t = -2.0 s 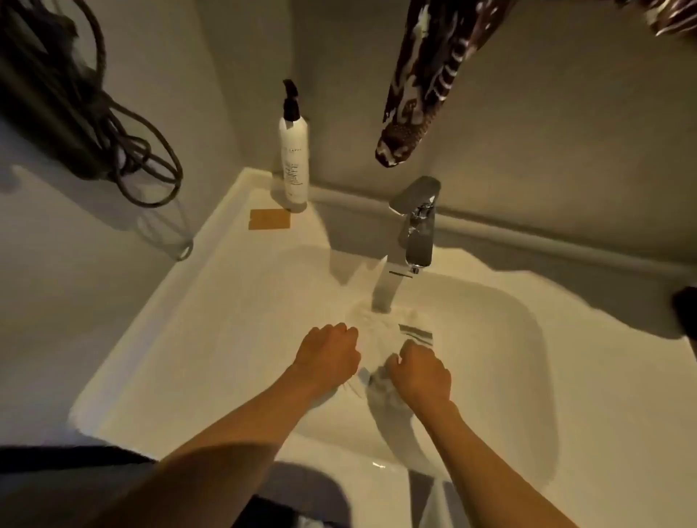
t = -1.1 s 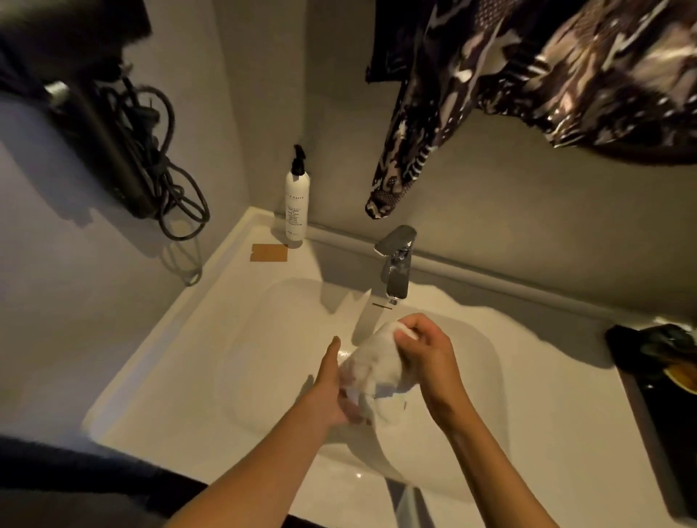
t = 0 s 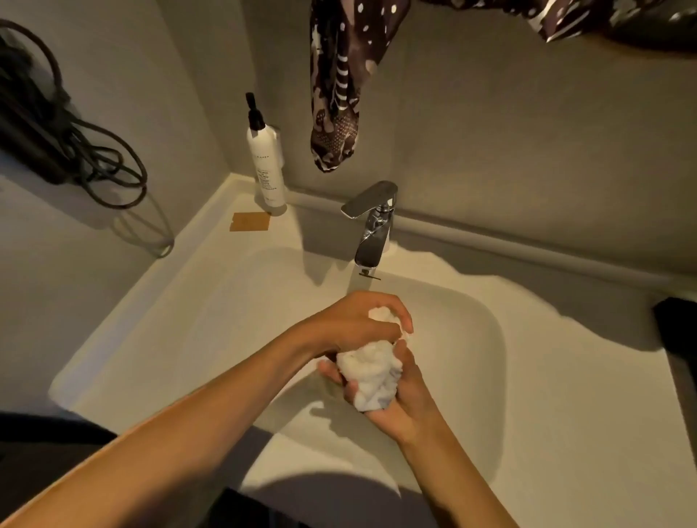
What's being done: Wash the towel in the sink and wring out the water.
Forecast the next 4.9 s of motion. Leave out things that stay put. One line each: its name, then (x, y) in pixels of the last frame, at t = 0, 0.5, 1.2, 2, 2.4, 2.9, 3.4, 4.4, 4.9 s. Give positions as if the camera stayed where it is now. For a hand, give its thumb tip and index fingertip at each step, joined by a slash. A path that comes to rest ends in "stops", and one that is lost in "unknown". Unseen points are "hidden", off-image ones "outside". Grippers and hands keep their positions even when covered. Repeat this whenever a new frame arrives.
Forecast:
white towel with grey stripes: (372, 365) (351, 336) (340, 356) (364, 333) (361, 325) (356, 330) (341, 350) (376, 332) (364, 310)
left hand: (399, 332)/(407, 330) (361, 315)/(361, 313) (360, 322)/(346, 323) (378, 275)/(374, 295) (392, 314)/(384, 303) (369, 306)/(367, 307) (344, 319)/(347, 332) (379, 320)/(374, 337) (292, 256)/(321, 268)
right hand: (391, 355)/(345, 336) (323, 360)/(324, 356) (340, 376)/(349, 342) (396, 315)/(324, 330) (333, 364)/(326, 342) (332, 353)/(333, 351) (335, 366)/(342, 356) (342, 365)/(351, 350) (458, 295)/(428, 284)

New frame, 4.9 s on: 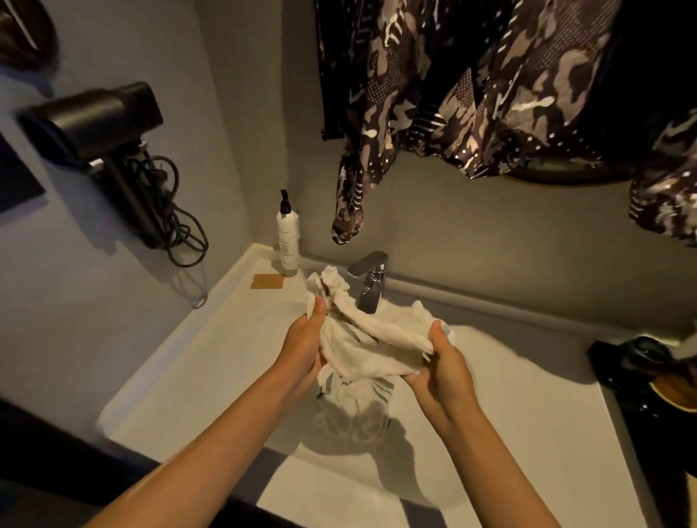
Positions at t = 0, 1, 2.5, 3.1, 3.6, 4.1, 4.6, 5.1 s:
white towel with grey stripes: (370, 335) (344, 336) (419, 311) (395, 404) (426, 386) (445, 411) (456, 420) outside
left hand: (322, 299)/(338, 310) (350, 261)/(353, 270) (396, 273)/(398, 275) (395, 354)/(394, 347) (376, 334)/(374, 298) (418, 386)/(411, 392) (410, 397)/(409, 386) outside
right hand: (431, 323)/(412, 318) (387, 300)/(379, 297) (476, 261)/(492, 240) (432, 341)/(408, 360) (471, 350)/(463, 351) (504, 355)/(496, 361) (495, 394)/(491, 399) outside

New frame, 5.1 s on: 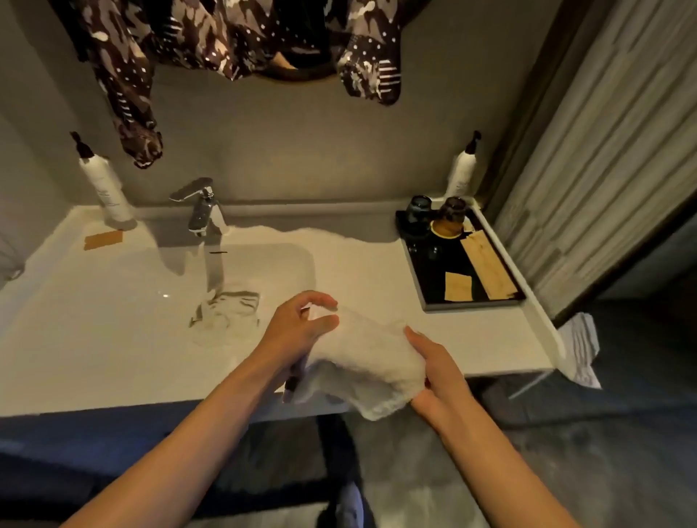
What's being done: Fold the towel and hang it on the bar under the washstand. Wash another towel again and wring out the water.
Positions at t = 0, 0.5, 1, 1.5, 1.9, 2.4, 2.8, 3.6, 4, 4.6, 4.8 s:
white towel with grey stripes: (359, 365) (483, 489) (473, 471) (448, 417) (440, 403) (433, 391) (440, 407) (456, 432) hidden hidden hidden
left hand: (338, 321)/(338, 310) (441, 472)/(416, 443) (444, 469)/(444, 457) (410, 394)/(413, 395) (400, 390)/(401, 399) (405, 418)/(395, 400) (412, 414)/(412, 414) (388, 429)/(386, 390) (219, 336)/(220, 319) (197, 329)/(204, 323) (183, 323)/(195, 325)
right hand: (403, 329)/(390, 333) (512, 465)/(506, 455) (487, 451)/(469, 426) (462, 392)/(448, 390) (455, 386)/(453, 376) (467, 399)/(470, 394) (460, 395)/(457, 392) (458, 394)/(454, 398) (295, 297)/(297, 307) (230, 316)/(235, 308) (224, 299)/(228, 303)

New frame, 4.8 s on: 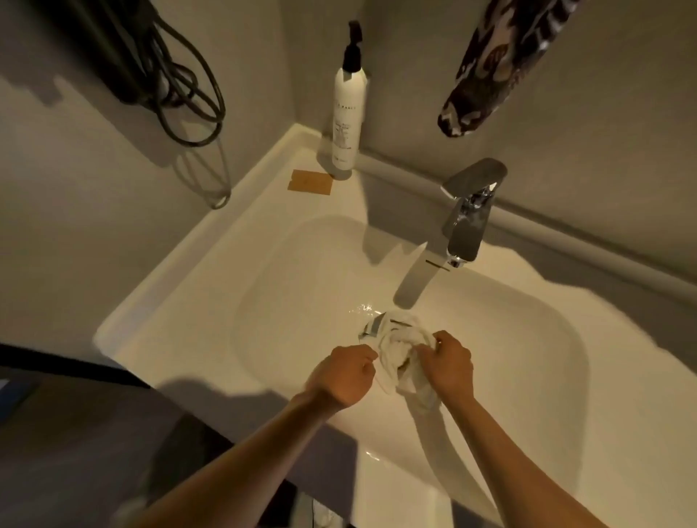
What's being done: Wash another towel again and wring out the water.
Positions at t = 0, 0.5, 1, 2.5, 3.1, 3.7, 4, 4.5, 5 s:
white towel with grey stripes: (401, 354) (456, 330) (408, 308) (432, 325) (427, 371) (512, 389) (495, 359) (458, 369) (535, 346)
left hand: (367, 363)/(375, 361) (390, 294)/(449, 325) (424, 276)/(418, 284) (444, 315)/(446, 308) (435, 327)/(435, 339) (518, 345)/(547, 340) (534, 333)/(525, 333) (473, 339)/(480, 343) (553, 298)/(511, 320)
right hand: (423, 347)/(426, 353) (504, 318)/(470, 295) (498, 313)/(473, 310) (411, 340)/(409, 348) (422, 371)/(425, 363) unknown

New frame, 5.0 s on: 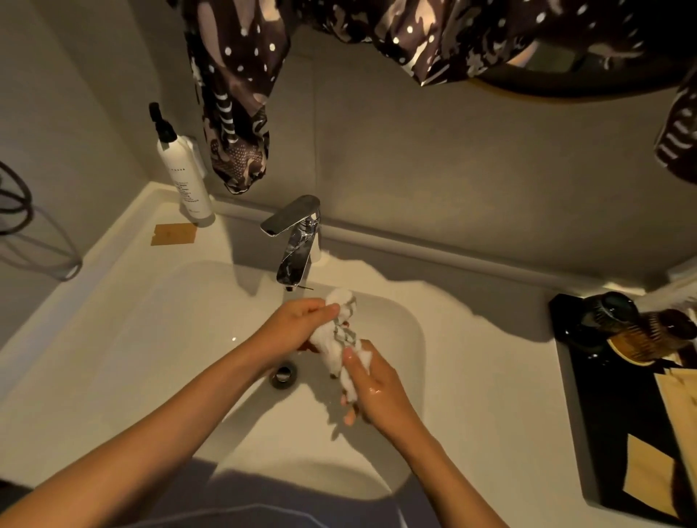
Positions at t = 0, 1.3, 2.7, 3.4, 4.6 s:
white towel with grey stripes: (341, 343) (465, 317) (386, 333) (427, 306) (587, 368)
left hand: (341, 303)/(331, 325) (323, 255)/(388, 308) (328, 274)/(337, 274) (278, 267)/(269, 221) outside
right hand: (343, 345)/(335, 339) (474, 176)/(464, 208) (446, 283)/(432, 283) (547, 258)/(543, 270) (570, 381)/(554, 367)

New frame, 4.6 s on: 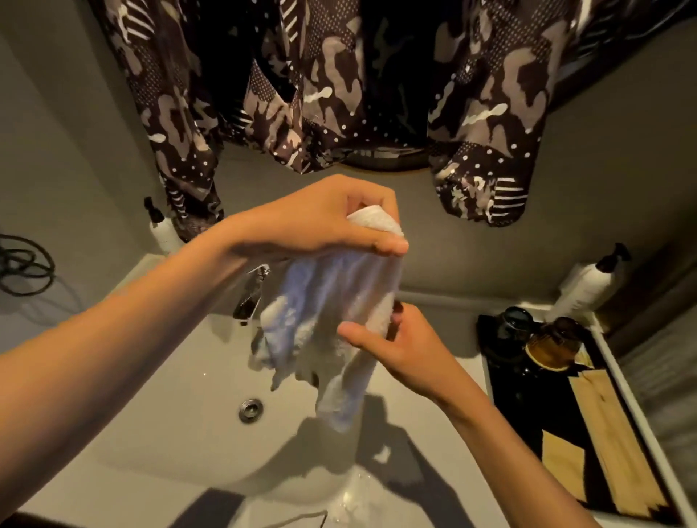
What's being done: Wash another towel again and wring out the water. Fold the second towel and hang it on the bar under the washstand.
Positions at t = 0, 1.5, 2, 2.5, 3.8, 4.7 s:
white towel with grey stripes: (329, 310) outside outside outside outside outside
left hand: (409, 248)/(393, 241) outside outside outside outside outside
right hand: (338, 325)/(341, 323) outside outside outside outside outside

